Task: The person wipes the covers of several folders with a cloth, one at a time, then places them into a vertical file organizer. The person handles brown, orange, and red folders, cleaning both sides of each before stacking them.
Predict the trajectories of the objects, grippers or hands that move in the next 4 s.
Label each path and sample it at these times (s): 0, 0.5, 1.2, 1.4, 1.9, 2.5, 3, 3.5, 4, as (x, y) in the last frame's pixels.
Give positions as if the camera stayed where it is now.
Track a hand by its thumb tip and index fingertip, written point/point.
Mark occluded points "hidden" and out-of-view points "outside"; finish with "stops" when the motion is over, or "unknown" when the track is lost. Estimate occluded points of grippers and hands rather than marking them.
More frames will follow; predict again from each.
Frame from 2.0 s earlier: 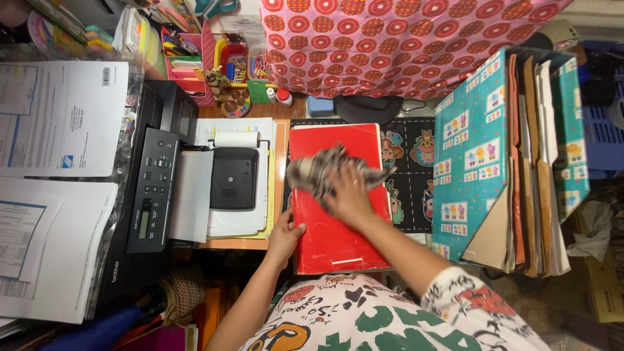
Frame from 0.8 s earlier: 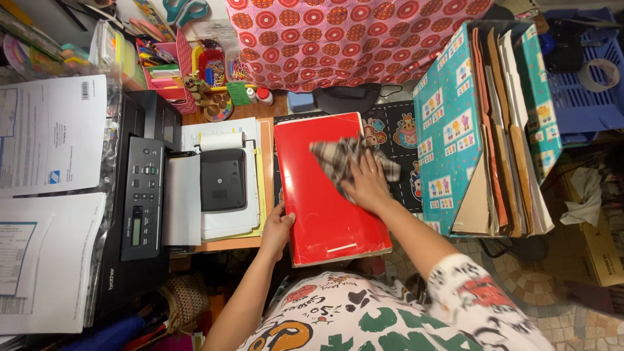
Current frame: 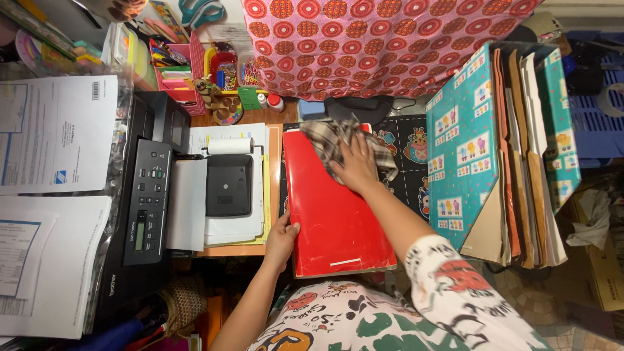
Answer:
plaid cleaning cloth: (346, 146) (328, 234) (347, 200) (396, 176) (415, 190) (400, 199) (336, 187) (293, 219) (306, 173)
glossy red folder: (336, 200) (334, 197) (349, 173) (366, 153) (348, 180) (331, 194) stops
left hand: (298, 223)/(295, 207) (296, 226)/(292, 210) (331, 235)/(322, 208) (368, 258)/(369, 223) (326, 254)/(334, 260) (302, 244)/(307, 243) stops
right hand: (331, 164)/(341, 137) (331, 264)/(325, 229) (342, 228)/(354, 199) (364, 207)/(369, 190) (386, 207)/(376, 203) (377, 223)/(393, 206) (343, 204)/(329, 184) (294, 237)/(280, 215) (308, 191)/(299, 167)

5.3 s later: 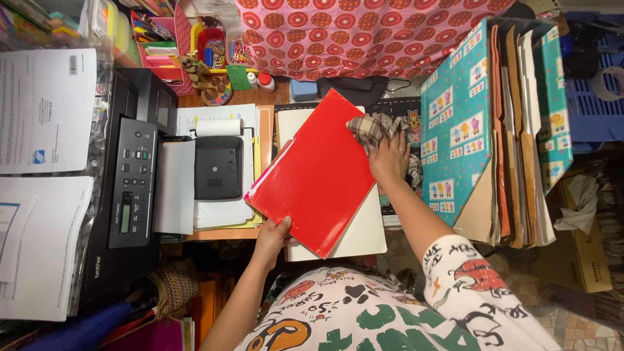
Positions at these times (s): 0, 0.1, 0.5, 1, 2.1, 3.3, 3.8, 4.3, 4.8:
plaid cleaning cloth: (382, 135) (369, 131) (328, 127) (267, 195) (361, 168) (471, 234) stops
glossy red folder: (320, 174) (318, 174) (321, 174) (325, 169) (319, 165) (511, 187) (553, 223) (524, 219) (532, 219)
left hand: (288, 216)/(296, 216) (287, 216)/(294, 216) (285, 214)/(293, 213) (286, 218)/(295, 215) (288, 214)/(294, 214) (465, 263)/(487, 219) (521, 286)/(536, 222) (503, 292)/(513, 232) (498, 274)/(506, 219)
right hand: (370, 146)/(381, 128) (357, 145)/(368, 126) (326, 146)/(320, 122) (283, 213)/(257, 192) (359, 187)/(360, 163) (520, 302)/(516, 283) outside/(562, 332) outside/(537, 334) outside/(534, 347)

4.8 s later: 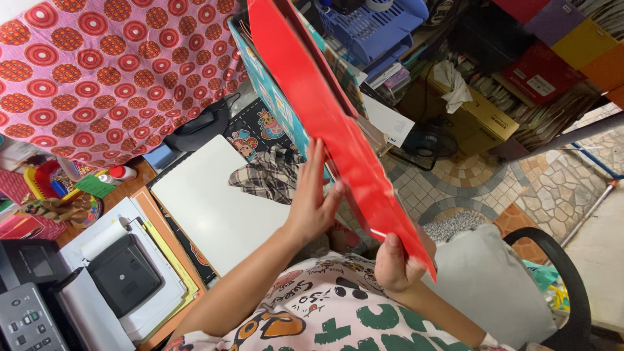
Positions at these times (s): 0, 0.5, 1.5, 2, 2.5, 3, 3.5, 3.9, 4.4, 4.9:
plaid cleaning cloth: (269, 175) (269, 175) (269, 175) (269, 175) (250, 171) (219, 183) (190, 184) (152, 226) (145, 208) (203, 205)
glossy red folder: (331, 127) (314, 97) (299, 97) (306, 120) (318, 141) stops
white folder: (222, 208) (222, 208) (222, 208) (222, 208) (222, 208) (225, 218) (228, 221) (227, 222) (222, 219) (220, 221)
left hand: (343, 182)/(320, 140) (334, 162)/(313, 131) (300, 97)/(289, 66) (298, 100)/(281, 69) (225, 219)/(193, 209) (232, 259)/(188, 257) (219, 271)/(207, 261) (217, 272)/(206, 261) (213, 268)/(201, 257) (215, 268)/(204, 255)
right hand: (394, 235)/(392, 212) (365, 170)/(357, 157) (342, 167)/(347, 159) (335, 169)/(342, 155) (265, 207)/(247, 185) (249, 195)/(235, 177) (211, 203)/(198, 189) (187, 237)/(169, 233) (174, 222)/(159, 214) (229, 223)/(219, 207)

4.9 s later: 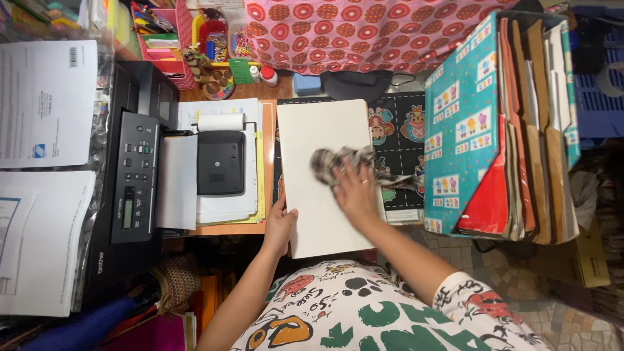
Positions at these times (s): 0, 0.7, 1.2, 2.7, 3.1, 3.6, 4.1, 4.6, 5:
plaid cleaning cloth: (346, 166) (344, 193) (377, 193) (384, 171) (313, 192) (301, 188) (307, 127) (371, 126) (304, 205)
left hand: (295, 212)/(291, 193) (296, 210)/(294, 191) (296, 209)/(292, 186) (291, 214)/(288, 204) (295, 219)/(294, 209) (297, 218)/(297, 214) (297, 218)/(297, 206) (295, 216)/(298, 207) (289, 221)/(290, 207)
right hand: (335, 187)/(336, 168) (327, 215)/(332, 192) (367, 216)/(368, 193) (367, 195)/(390, 173) (317, 208)/(304, 189) (302, 207)/(295, 182) (302, 146)/(300, 122) (354, 140)/(362, 116) (301, 237)/(294, 211)

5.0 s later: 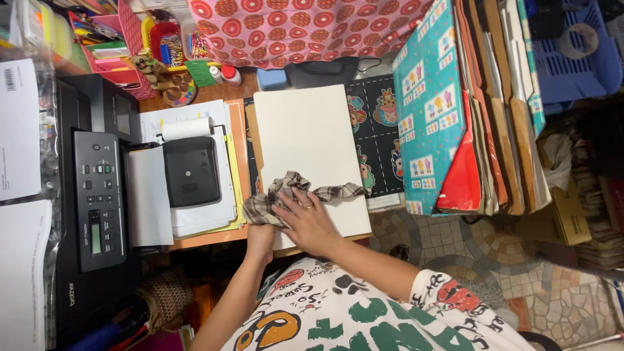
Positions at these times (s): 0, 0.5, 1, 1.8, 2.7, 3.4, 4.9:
plaid cleaning cloth: (288, 200) (329, 179) (351, 172) (352, 151) (378, 162) stops
white folder: (309, 166) (295, 162) (293, 157) (298, 158) (443, 126) (557, 174) (476, 84)
left hand: (274, 218)/(274, 204) (275, 215)/(275, 204) (273, 214)/(272, 203) (280, 216)/(276, 201) (451, 290)/(470, 231) (527, 291)/(548, 229) (511, 222)/(506, 175)
right hand: (288, 232)/(276, 207) (328, 201)/(324, 176) (351, 193)/(347, 169) (347, 169)/(346, 148) (482, 221)/(479, 207) (594, 314)/(615, 297) (516, 164)/(536, 142)

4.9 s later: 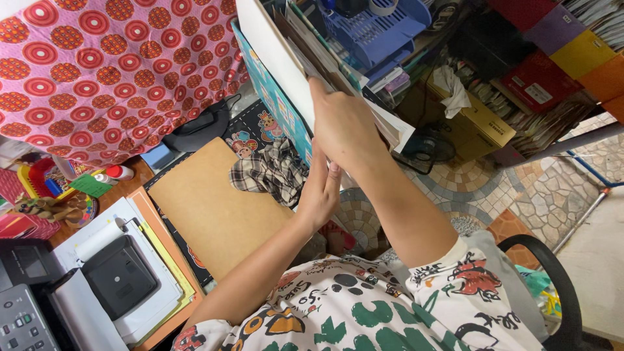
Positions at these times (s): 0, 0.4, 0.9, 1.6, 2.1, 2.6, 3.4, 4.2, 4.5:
plaid cleaning cloth: (270, 171) (270, 171) (270, 171) (270, 171) (270, 171) (270, 171) (259, 175) (211, 175) (173, 232)
white folder: (288, 73) (290, 85) (284, 78) (283, 75) (278, 79) (290, 93) (317, 151) stops
left hand: (338, 161)/(323, 128) (366, 198)/(330, 145) (344, 181)/(320, 140) (346, 194)/(324, 154) (343, 197)/(340, 172) (358, 200)/(343, 158) (236, 267)/(193, 262) (219, 275)/(208, 269) (218, 273)/(206, 266)
right hand: (322, 116)/(322, 93) (336, 145)/(333, 102) (322, 132)/(320, 100) (328, 149)/(327, 127) (323, 156)/(317, 125) (331, 155)/(324, 119) (266, 200)/(252, 179) (210, 200)/(200, 184) (185, 242)/(168, 240)

